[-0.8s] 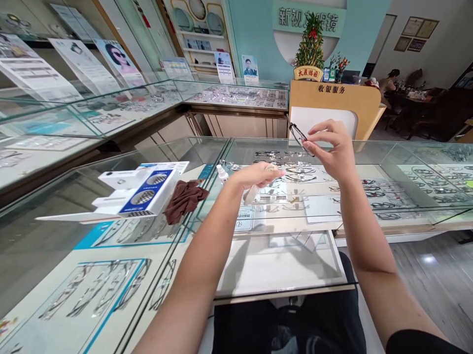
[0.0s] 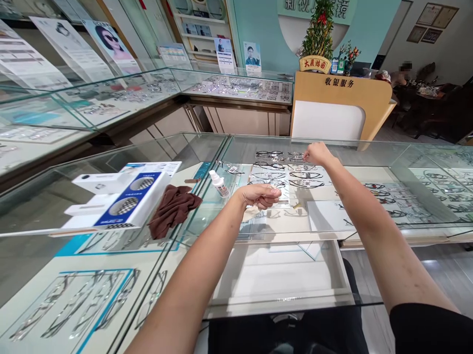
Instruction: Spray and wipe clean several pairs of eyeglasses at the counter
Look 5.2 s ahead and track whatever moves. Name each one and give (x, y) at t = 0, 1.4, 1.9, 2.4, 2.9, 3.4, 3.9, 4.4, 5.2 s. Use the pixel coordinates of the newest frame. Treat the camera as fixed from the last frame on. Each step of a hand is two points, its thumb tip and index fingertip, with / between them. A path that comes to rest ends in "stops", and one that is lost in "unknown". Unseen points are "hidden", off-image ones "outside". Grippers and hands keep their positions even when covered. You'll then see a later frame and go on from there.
black-framed eyeglasses: (297, 157) hidden (306, 169) (306, 169) (306, 169) (306, 169) (306, 169) hidden hidden
round dark-rimmed eyeglasses: hidden (295, 148) (280, 193) (285, 196) (293, 200) (300, 201) (303, 203) (311, 186) (336, 178)
cream cleaning cloth: (268, 204) (265, 204) (266, 250) (269, 244) (280, 216) (276, 210) (261, 198) (282, 223) (264, 215)
left hand: (277, 193)/(265, 195) (281, 177)/(267, 183) (289, 194)/(279, 198) (296, 195)/(285, 196) (291, 198)/(283, 205) (285, 191)/(284, 195) (265, 177)/(267, 175) (293, 200)/(291, 195) (283, 200)/(275, 198)
right hand: (306, 158)/(303, 160) (308, 155)/(297, 155) (294, 209)/(281, 192) (302, 201)/(292, 194) (297, 204)/(298, 202) (299, 203)/(302, 203) (302, 202)/(307, 201) (315, 189)/(316, 188) (340, 180)/(336, 178)

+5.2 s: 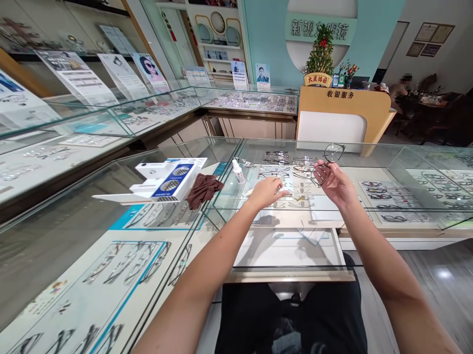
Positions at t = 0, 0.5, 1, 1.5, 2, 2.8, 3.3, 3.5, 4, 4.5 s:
round dark-rimmed eyeglasses: (327, 164) (327, 166) (317, 172) (301, 183) (295, 189) (308, 177) stops
small white spray bottle: (238, 171) (237, 168) (252, 160) (271, 178) (281, 182) (232, 161) (225, 166) (225, 166) (228, 169) (228, 169)
left hand: (287, 190)/(281, 189) (245, 170)/(233, 163) (260, 160)/(259, 160) (258, 156)/(274, 186) (286, 172)/(281, 186) (239, 167)/(236, 160) (233, 173)/(227, 166) (232, 170)/(218, 160) (269, 193)/(269, 189) (272, 174)/(269, 177)
right hand: (330, 164)/(328, 165) (329, 165)/(328, 168) (319, 171)/(321, 176) (302, 183)/(306, 188) (295, 190)/(300, 193) (309, 176)/(313, 181) stops

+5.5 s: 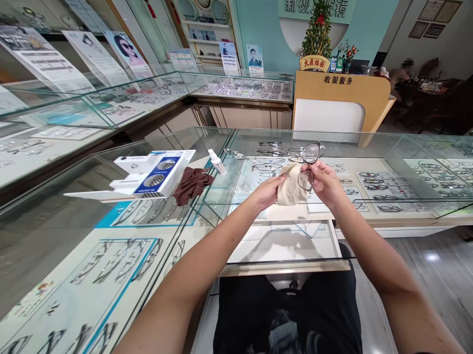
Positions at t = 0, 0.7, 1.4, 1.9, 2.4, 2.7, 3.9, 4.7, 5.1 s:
round dark-rimmed eyeglasses: (308, 166) (309, 167) (315, 162) (318, 161) (315, 164) (309, 166) (303, 172) stops
left hand: (288, 175)/(293, 175) (284, 168)/(289, 172) (291, 181)/(289, 184) (292, 182)/(293, 178) unknown
right hand: (311, 165)/(313, 171) (312, 167)/(314, 170) (317, 160)/(319, 165) (320, 156)/(322, 162) (316, 160)/(319, 166) (310, 163)/(315, 170) (300, 172)/(305, 176) stops

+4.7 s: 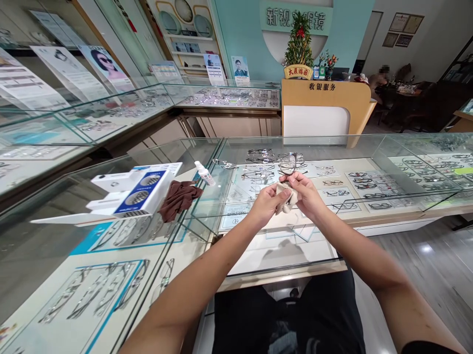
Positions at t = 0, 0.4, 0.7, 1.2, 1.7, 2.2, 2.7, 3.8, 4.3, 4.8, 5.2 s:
round dark-rimmed eyeglasses: (288, 175) (289, 176) (287, 177) (291, 176) (282, 189) (280, 187) (280, 190) (273, 155) (270, 157) (291, 141) (289, 155)
cream cleaning cloth: (287, 198) (287, 195) (284, 194) (276, 186) (274, 181) (274, 182) (276, 181) (263, 133) (261, 130) (225, 143) (245, 152)
left hand: (291, 189)/(286, 193) (286, 187)/(283, 195) (291, 188)/(285, 190) (265, 170)/(273, 185) (266, 171)/(267, 187) (279, 180)/(275, 178) (272, 168)/(270, 183) (260, 122)/(263, 131) (258, 120)/(259, 132) (246, 127)/(235, 135) (284, 170)/(269, 122)
right hand: (289, 178)/(291, 183) (291, 176)/(293, 181) (287, 180)/(290, 184) (294, 176)/(296, 182) (278, 189)/(284, 193) (278, 188)/(284, 193) (279, 189)/(281, 193) (265, 149)/(270, 160) (261, 147)/(267, 162) (292, 131)/(298, 147) (286, 142)/(293, 158)

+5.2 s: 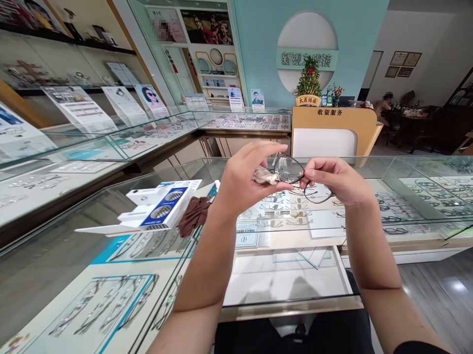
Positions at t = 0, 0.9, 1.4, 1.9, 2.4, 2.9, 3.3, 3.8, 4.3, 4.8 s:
round dark-rimmed eyeglasses: (303, 180) (290, 148) (286, 147) (287, 147) (288, 143) (290, 144) (289, 143) (289, 144) (288, 144) (285, 141)
cream cleaning cloth: (265, 177) (253, 177) (249, 172) (247, 172) (250, 169) (249, 163) stops
left hand: (298, 194)/(286, 151) (278, 172)/(256, 139) (279, 166)/(256, 136) (277, 164)/(257, 135) (271, 157)/(252, 130) (278, 156)/(257, 135) (282, 156)/(253, 138) (277, 157)/(250, 136) (279, 159)/(252, 135) (281, 156)/(250, 126)
right hand: (302, 170)/(306, 182) (309, 164)/(317, 140) (306, 162)/(307, 139) (306, 162)/(305, 138) (304, 157)/(314, 130) (303, 160)/(315, 126) (308, 155)/(312, 123) (306, 155)/(307, 127) (306, 157)/(307, 130) (300, 158)/(311, 120)

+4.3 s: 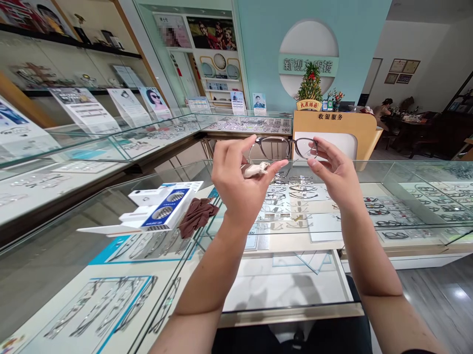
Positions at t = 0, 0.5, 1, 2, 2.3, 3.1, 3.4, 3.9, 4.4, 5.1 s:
round dark-rimmed eyeglasses: (290, 148) (288, 145) (283, 147) (287, 151) (288, 152) (287, 151) (286, 151) (289, 166) (302, 146) (312, 154)
cream cleaning cloth: (255, 170) (253, 167) (251, 170) (254, 168) (254, 168) (266, 180) (265, 180) (262, 191) (270, 191) (254, 202)
left hand: (281, 162)/(255, 139) (283, 159)/(253, 130) (280, 158)/(241, 132) (281, 166)/(248, 132) (284, 166)/(251, 133) (281, 162)/(248, 130) (278, 156)/(250, 130) (278, 152)/(285, 160) (285, 156)/(289, 174) (260, 191)/(263, 202)
right hand: (307, 160)/(309, 135) (302, 162)/(313, 125) (300, 160)/(309, 127) (319, 149)/(306, 145) (325, 146)/(307, 140) (322, 142)/(304, 147) (321, 143)/(301, 148) (288, 173)/(284, 153) (298, 162)/(298, 157) (309, 160)/(312, 162)

